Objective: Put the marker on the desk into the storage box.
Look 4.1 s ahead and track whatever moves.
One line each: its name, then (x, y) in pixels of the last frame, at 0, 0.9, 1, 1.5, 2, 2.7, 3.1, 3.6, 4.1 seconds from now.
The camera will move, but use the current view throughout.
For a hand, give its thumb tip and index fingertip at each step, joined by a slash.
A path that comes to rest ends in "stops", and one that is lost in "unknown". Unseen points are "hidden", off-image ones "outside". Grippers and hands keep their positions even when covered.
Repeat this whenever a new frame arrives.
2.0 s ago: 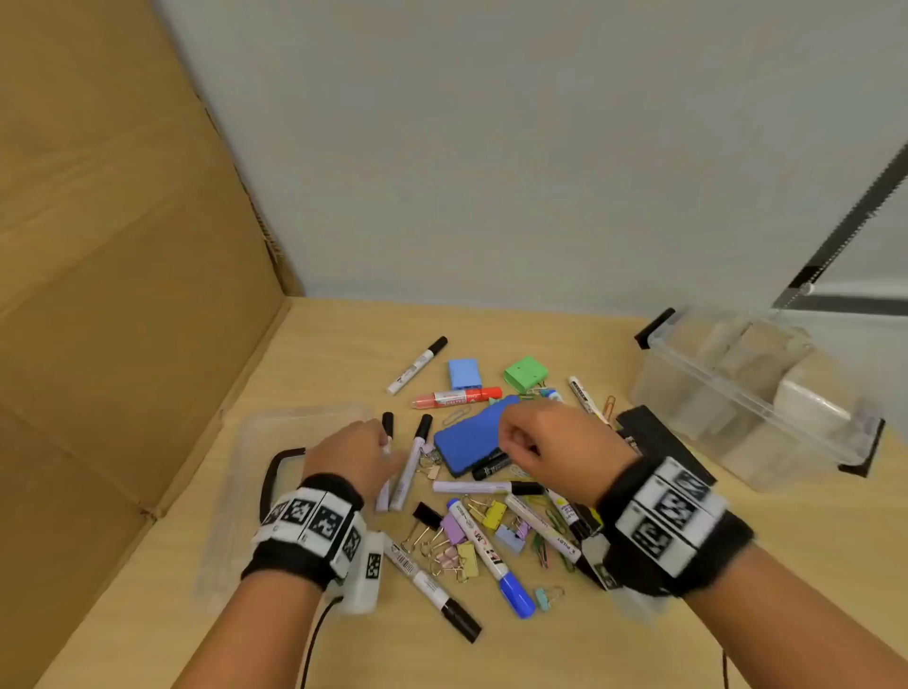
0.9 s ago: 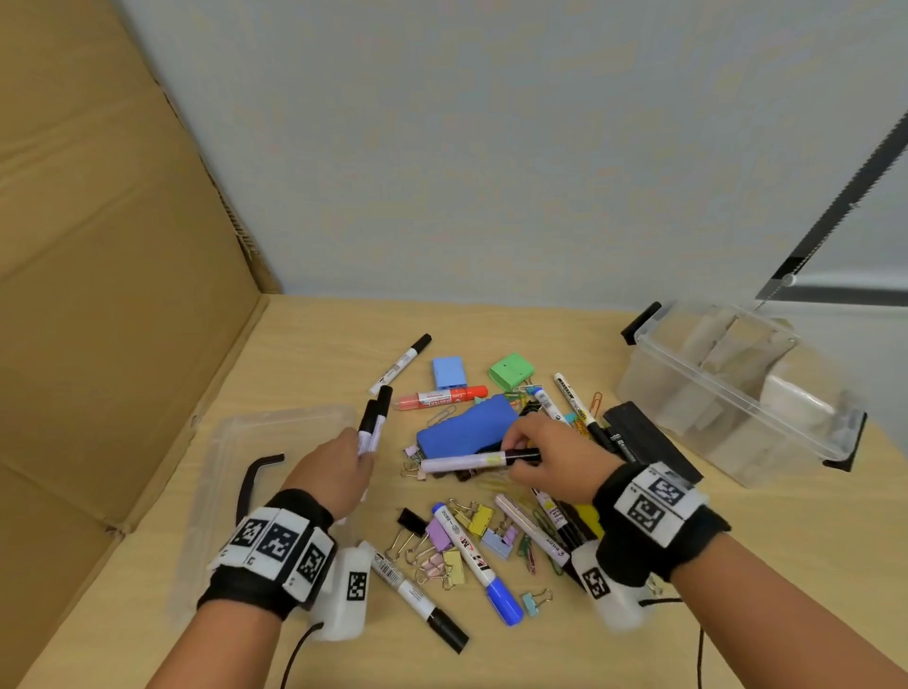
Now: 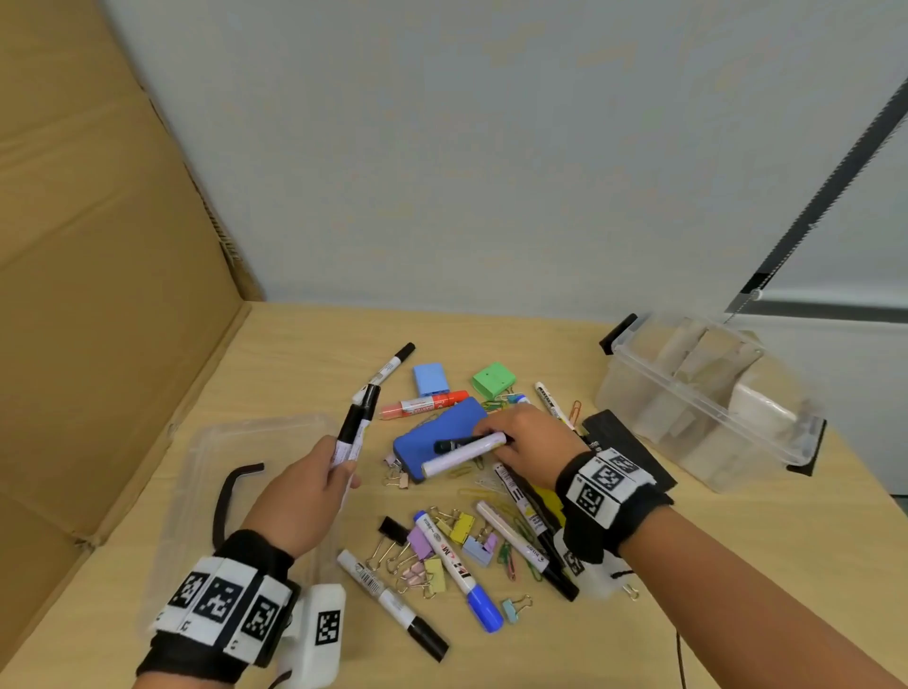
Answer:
pair of white markers with black caps: (353, 426) (468, 398) (466, 403) (464, 415) (541, 389) (608, 375) (637, 369) stops
pale lavender marker with black cap: (465, 453) (641, 337) (639, 331) (646, 349) (659, 369) hidden hidden hidden hidden
left hand: (350, 458)/(354, 463) (474, 427)/(473, 438) (472, 430)/(470, 434) (471, 442)/(476, 447) (555, 415)/(552, 422) (667, 355)/(649, 360) (678, 342)/(686, 328) (423, 386)/(426, 384) (418, 400)/(417, 393)
right hand: (488, 443)/(472, 438) (666, 351)/(677, 347) (665, 345)/(673, 348) (679, 333)/(669, 332) (754, 365)/(744, 339) (763, 385)/(794, 360) (763, 386)/(788, 361) (701, 377)/(688, 360) (542, 430)/(540, 419)

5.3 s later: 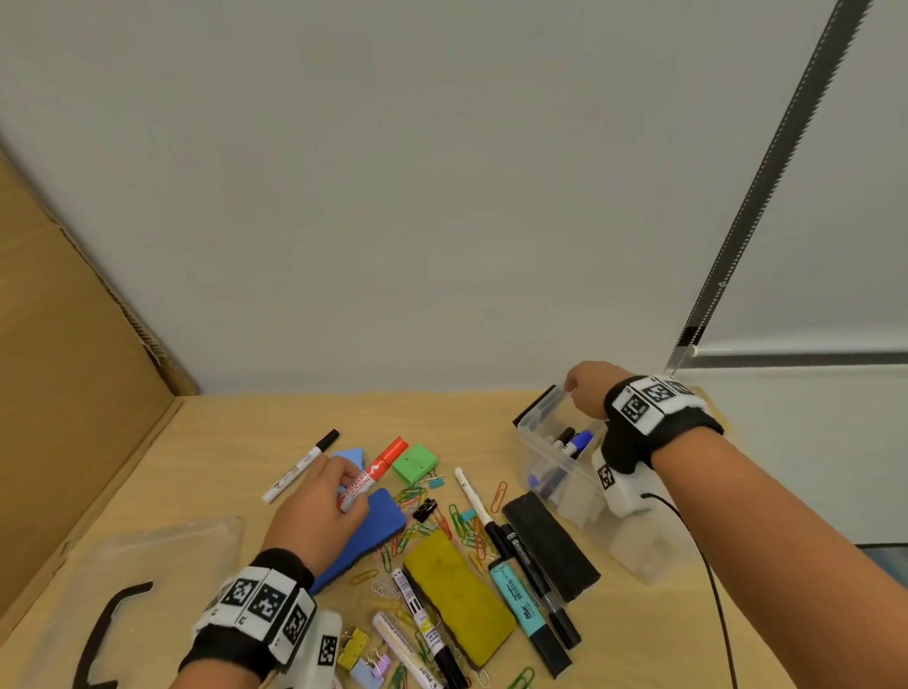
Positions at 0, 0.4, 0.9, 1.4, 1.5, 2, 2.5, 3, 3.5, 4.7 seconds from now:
red marker: (373, 472) (502, 429) hidden hidden hidden (579, 444) (579, 444) (579, 444) (579, 444) hidden
slim white marker with black cap: (301, 466) (301, 466) (301, 466) (301, 466) (301, 466) (315, 452) (316, 451) (325, 440) (372, 455) (582, 405)
thin white pen with black cap: (478, 506) (478, 506) (478, 506) (478, 506) (478, 506) (468, 487) (463, 497) (585, 352) hidden hidden
left hand: (362, 492)/(362, 480) (496, 449)/(497, 428) (580, 441)/(574, 458) (528, 425)/(543, 410) (471, 452)/(486, 438) (298, 463)/(306, 443) (303, 469)/(304, 463) (312, 469)/(315, 454) (357, 484)/(363, 470) (559, 452)/(559, 393)
right hand: (576, 398)/(571, 392) (668, 453)/(692, 430) (666, 456)/(699, 431) (668, 460)/(692, 431) (667, 463)/(688, 429) (482, 498)/(477, 487) (479, 503)/(490, 505) (596, 347)/(597, 335) (586, 394)/(590, 379) (661, 457)/(698, 433)

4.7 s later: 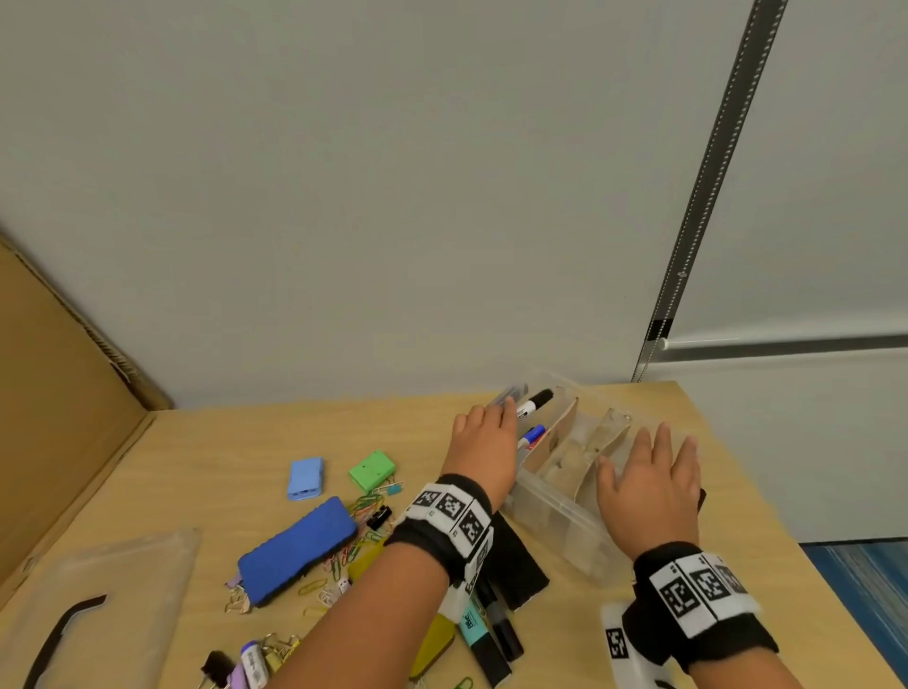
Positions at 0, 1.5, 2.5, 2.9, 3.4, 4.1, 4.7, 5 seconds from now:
black marker: (498, 619) (468, 567) (529, 385) (526, 436) (531, 435) hidden hidden hidden
teal highlighter with black cap: (478, 635) (480, 643) (408, 513) (403, 500) (401, 491) (537, 422) hidden hidden
left hand: (505, 455)/(506, 395) (456, 619)/(474, 595) (410, 524)/(411, 501) (402, 508)/(402, 489) (400, 501)/(400, 487) (517, 434)/(517, 420) (526, 445)/(525, 438) (482, 417)/(510, 403)
right hand: (606, 458)/(648, 431) (487, 616)/(495, 596) (535, 368)/(540, 346) (531, 413)/(542, 420) (556, 405)/(557, 400) (621, 460)/(656, 428) (613, 461)/(652, 431) (613, 464)/(644, 431)

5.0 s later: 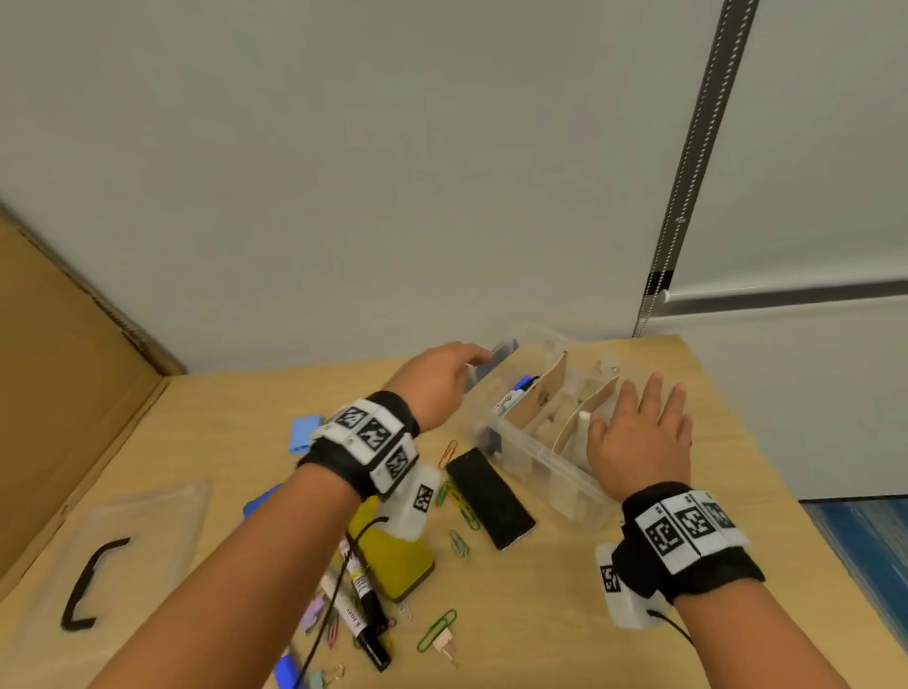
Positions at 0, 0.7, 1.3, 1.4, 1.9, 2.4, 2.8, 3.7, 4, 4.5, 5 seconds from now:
thick white marker with blue cap: (222, 641) (222, 641) (203, 670) (198, 655) (114, 655) (128, 685) (154, 530) (282, 447) (283, 445) (301, 442) (413, 375)
thick white marker with black cap: outside outside outside outside outside outside (256, 520) (351, 423) (353, 420) (371, 425) (445, 382)
pair of white paint markers with black caps: (276, 590) (276, 590) (262, 587) (267, 589) (272, 553) (300, 522) (351, 496) (489, 363) (494, 347) (511, 387) (511, 387)
left hand: (463, 368)/(493, 354) (269, 600)/(278, 596) (273, 619)/(292, 609) (272, 614)/(289, 603) (206, 643)/(211, 627) (203, 664)/(221, 641) (241, 528)/(239, 516) (326, 457)/(318, 460) (325, 456)/(321, 458) (342, 456)/(342, 455) (429, 404)/(433, 392)
right hand: (597, 413)/(632, 381) (343, 562)/(352, 556) (333, 609)/(347, 569) (332, 613)/(347, 567) (325, 569)/(336, 556) (330, 531)/(345, 504) (365, 506)/(383, 491) (518, 351)/(495, 352) (524, 338)/(503, 340) (538, 347)/(498, 315) (601, 408)/(634, 377)

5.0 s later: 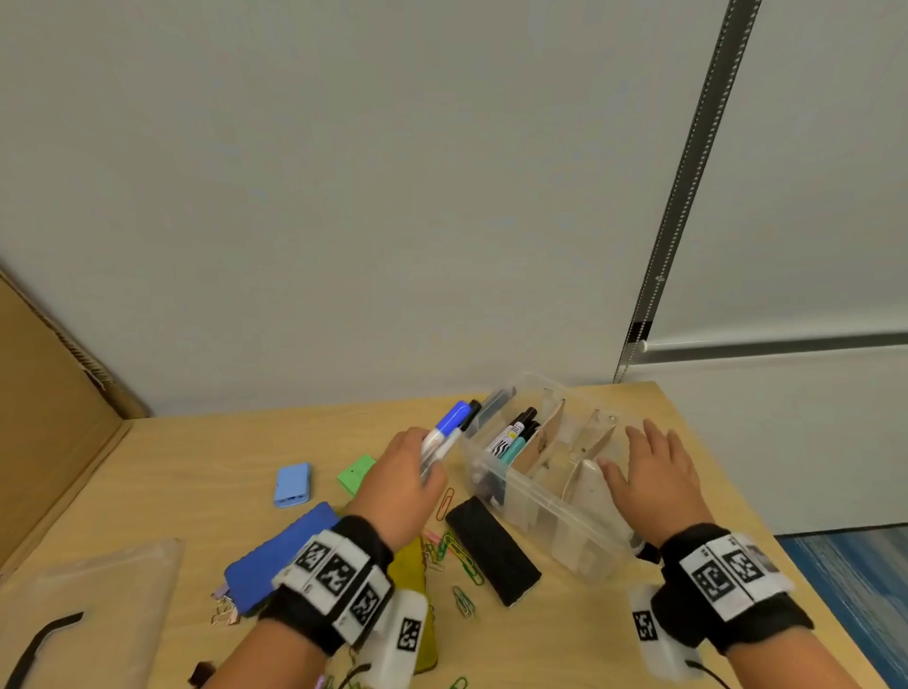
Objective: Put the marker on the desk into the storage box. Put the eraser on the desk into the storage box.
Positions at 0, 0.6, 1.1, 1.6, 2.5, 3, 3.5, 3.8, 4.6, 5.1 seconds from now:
thick white marker with blue cap: (444, 429) (539, 423) hidden hidden hidden hidden hidden hidden hidden hidden
thick white marker with black cap: (455, 432) (529, 418) hidden hidden hidden hidden hidden hidden hidden hidden
blue whiteboard eraser: (277, 558) (277, 558) (277, 558) (307, 537) (254, 520) (255, 495) (287, 503) (280, 501) (282, 513) (275, 515)
black felt eraser with printed back: (492, 550) (492, 550) (492, 550) (492, 550) (447, 506) (434, 525) (319, 542) (322, 581) (331, 557) (324, 575)
left hand: (440, 455)/(441, 442) (522, 434)/(508, 440) (492, 455)/(507, 426) (308, 556)/(290, 510) (257, 512)/(271, 484) (236, 496)/(268, 497) (268, 495)/(300, 484) (258, 493)/(291, 478) (263, 497)/(298, 493) (257, 498)/(290, 495)
right hand: (603, 457)/(630, 426) (596, 464)/(629, 430) (599, 467)/(625, 431) (503, 503)/(498, 481) (440, 514)/(467, 466) (437, 478)/(423, 462) (270, 587)/(280, 497) (275, 635)/(280, 530) (293, 579)/(307, 522) (296, 616)/(303, 546)

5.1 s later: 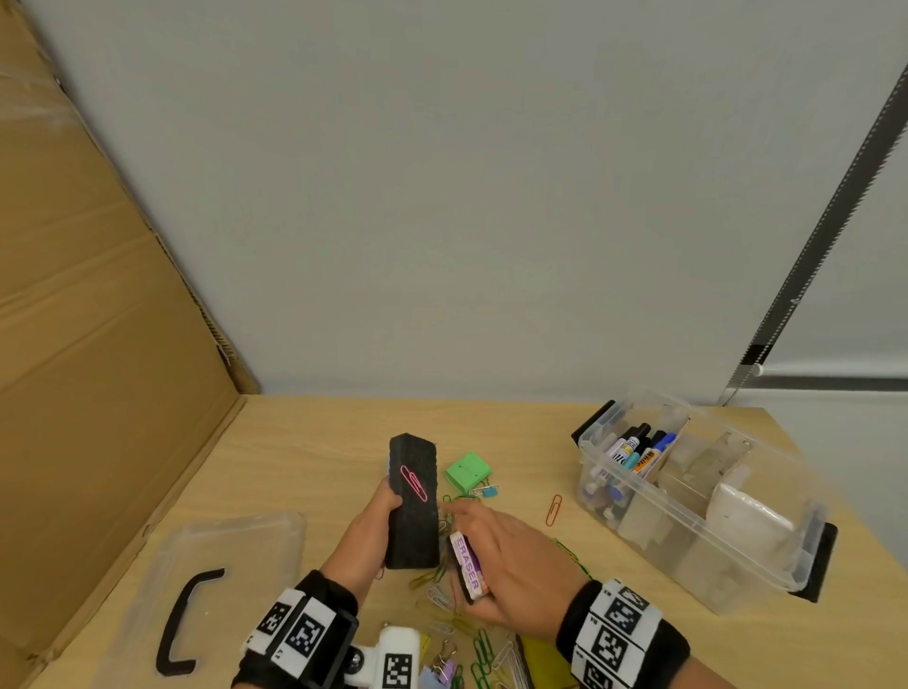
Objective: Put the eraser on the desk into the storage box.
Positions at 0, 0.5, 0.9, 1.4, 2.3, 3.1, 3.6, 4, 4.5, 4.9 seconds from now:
blue whiteboard eraser: (413, 500) (415, 495) (419, 504) (399, 530) (457, 530) (398, 508) (411, 507) (397, 523) (417, 514) (418, 512)
yellow whiteboard eraser: (545, 663) (545, 663) (545, 663) (538, 618) (485, 532) (429, 517) (440, 518) (423, 534) (443, 525) (446, 526)
black felt eraser with printed back: (467, 565) (449, 540) (478, 560) (552, 583) (515, 527) (526, 538) (496, 554) (544, 541) (686, 438) (691, 439)
left hand: (400, 482)/(427, 482) (405, 485)/(435, 486) (406, 488)/(434, 477) (392, 517)/(411, 512) (477, 525)/(463, 490) (422, 491)/(447, 492) (438, 498)/(455, 494) (425, 513)/(432, 505) (443, 506)/(437, 492) (440, 506)/(441, 497)
right hand: (449, 602)/(449, 534) (436, 567)/(430, 502) (473, 577)/(461, 524) (507, 621)/(543, 554) (481, 527)/(489, 506) (498, 537)/(484, 506) (484, 562)/(474, 538) (522, 541)/(538, 527) (687, 420)/(697, 406) (718, 442)/(711, 428)

